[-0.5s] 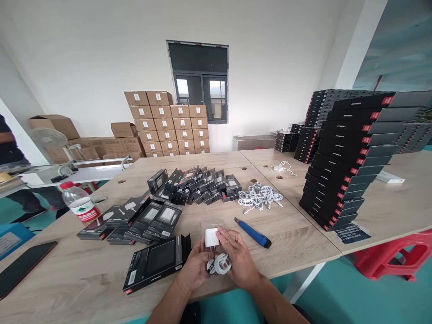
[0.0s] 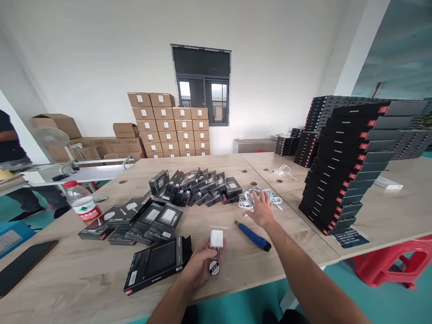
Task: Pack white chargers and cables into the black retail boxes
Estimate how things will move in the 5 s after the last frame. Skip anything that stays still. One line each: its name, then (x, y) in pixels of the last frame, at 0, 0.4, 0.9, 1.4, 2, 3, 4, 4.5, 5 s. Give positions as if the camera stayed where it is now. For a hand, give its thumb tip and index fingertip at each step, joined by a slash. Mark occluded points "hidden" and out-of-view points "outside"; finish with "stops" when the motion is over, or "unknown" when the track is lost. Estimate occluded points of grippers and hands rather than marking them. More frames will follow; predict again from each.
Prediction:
black retail box: (157, 263) (157, 263) (166, 259) (182, 252) (202, 262) (214, 241) (210, 248) (206, 251) (204, 253)
clear plastic tray with white charger: (215, 249) (224, 267) (230, 245) (221, 241) (223, 248) (207, 224) (208, 245) stops
left hand: (219, 251)/(221, 238) (213, 251)/(213, 232) (183, 271)/(192, 241) (198, 267)/(201, 224) (205, 276)/(214, 228) (201, 202)/(203, 199) (198, 234)/(196, 230) (198, 236)/(206, 233) (198, 238)/(200, 225)
right hand: (243, 206)/(247, 192) (235, 241)/(229, 237) (249, 240)/(244, 232) (243, 244)/(241, 229) (242, 249)/(232, 243) (220, 210)/(215, 204) (221, 231)/(223, 226) (218, 230)/(214, 229) (222, 236)/(215, 225)

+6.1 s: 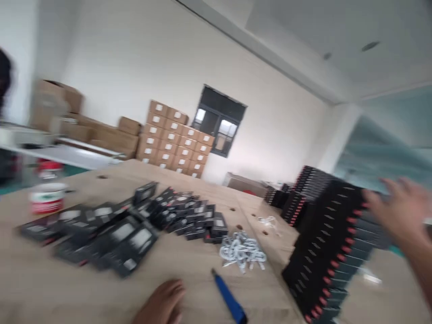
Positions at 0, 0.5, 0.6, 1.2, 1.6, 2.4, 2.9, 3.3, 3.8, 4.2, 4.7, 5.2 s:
blue utility knife: (229, 297) (229, 301) (227, 303) (230, 289) (222, 277) outside (189, 322) (195, 293) (201, 313) (187, 315) (188, 295) (225, 291)
black retail box: (135, 249) (135, 244) (138, 246) (207, 299) (198, 307) (177, 286) (179, 286) (182, 316) (170, 275) (173, 267) (174, 281) (168, 300)

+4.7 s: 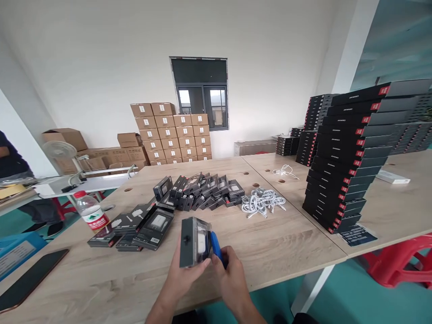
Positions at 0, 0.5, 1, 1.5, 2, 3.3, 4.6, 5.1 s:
blue utility knife: (216, 246) (248, 235) (261, 242) stops
black retail box: (196, 241) (198, 253) (212, 261) (229, 286) (222, 252) (207, 254) (208, 260) (191, 260)
clear plastic wrap: hidden (201, 260) (222, 248) (231, 236) (243, 258) outside hidden hidden
left hand: (207, 259)/(198, 244) (191, 248)/(200, 243) (204, 257)/(218, 253) (213, 304)/(229, 273) (216, 246)/(221, 247) (221, 249)/(210, 229) (220, 281)/(225, 242) (207, 270)/(212, 235)
right hand: (213, 254)/(214, 259) (249, 242)/(249, 237) (228, 248)/(238, 265) (226, 227)/(235, 238) (245, 228)/(248, 246) (391, 315)/(384, 314) (235, 264)/(228, 239) (229, 248)/(236, 252)

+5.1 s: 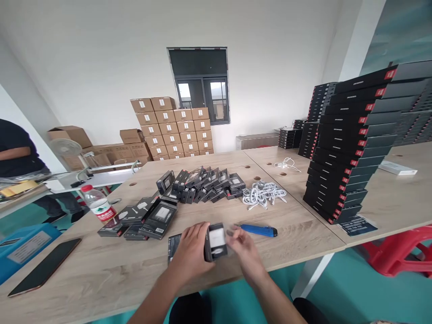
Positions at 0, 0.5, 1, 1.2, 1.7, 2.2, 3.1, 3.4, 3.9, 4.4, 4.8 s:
black retail box: (192, 248) (155, 258) (155, 258) (155, 258) (155, 258) (155, 258) (155, 258) (155, 258) (162, 254) (186, 252) (189, 247)
clear plastic tray with white charger: (219, 240) (220, 249) (213, 239) (213, 239) (213, 238) (210, 242) (214, 242) (217, 248) (230, 246) (223, 225) (224, 236)
coiled white cable: hidden (212, 261) (211, 254) (214, 255) (227, 241) (214, 258) (236, 227) (251, 199) hidden hidden hidden
left hand: (209, 257)/(212, 225) (211, 235)/(221, 237) (213, 237)/(215, 226) (212, 237)/(215, 224) (211, 238)/(214, 228) (212, 246)/(215, 240) (212, 246)/(216, 231) (214, 251)/(219, 238) (185, 251)/(185, 230) (206, 264)/(205, 224) (205, 259)/(206, 220)
right hand: (228, 236)/(235, 241) (232, 220)/(232, 223) (214, 263)/(215, 261) (214, 264)/(217, 261) (222, 244)/(226, 247) (226, 249)/(212, 238) (235, 211)/(231, 202) (243, 206)/(244, 198) (242, 232)/(241, 230) (238, 226)/(247, 213) (240, 235)/(245, 224)

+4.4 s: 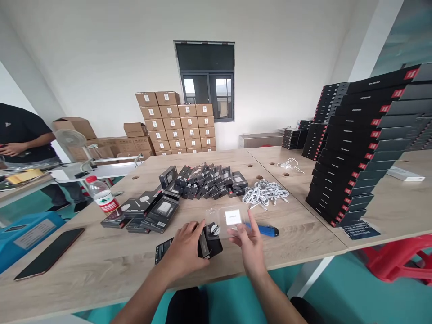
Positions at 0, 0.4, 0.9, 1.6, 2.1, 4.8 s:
black retail box: (187, 247) (191, 241) (196, 243) (210, 229) (212, 227) (340, 117)
clear plastic tray with white charger: (225, 221) (226, 232) (221, 235) (210, 229) (213, 229) hidden
left hand: (206, 259)/(206, 219) (205, 254)/(208, 216) (211, 260)/(217, 220) (201, 214)/(195, 202) (206, 219)/(205, 217) (212, 244)/(217, 231)
right hand: (240, 224)/(250, 211) (241, 232)/(247, 222) (243, 233)/(236, 223) (221, 201)/(217, 201) (225, 219)/(222, 216) (314, 141)/(312, 128)

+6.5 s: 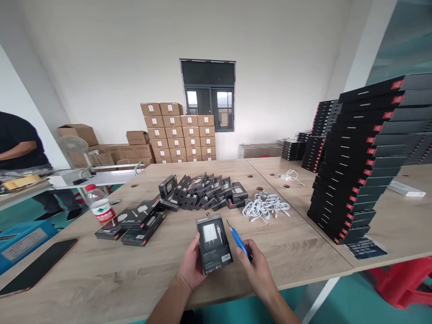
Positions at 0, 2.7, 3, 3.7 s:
blue utility knife: (240, 242) (216, 260) (214, 249) (244, 240)
black retail box: (214, 243) (196, 233) (196, 240) (209, 256)
left hand: (205, 233)/(218, 236) (203, 248)/(193, 226) (202, 252)/(188, 230) (201, 242)/(212, 240)
right hand: (237, 248)/(238, 250) (214, 266)/(217, 270) (212, 256)/(211, 263) (236, 242)/(240, 244)

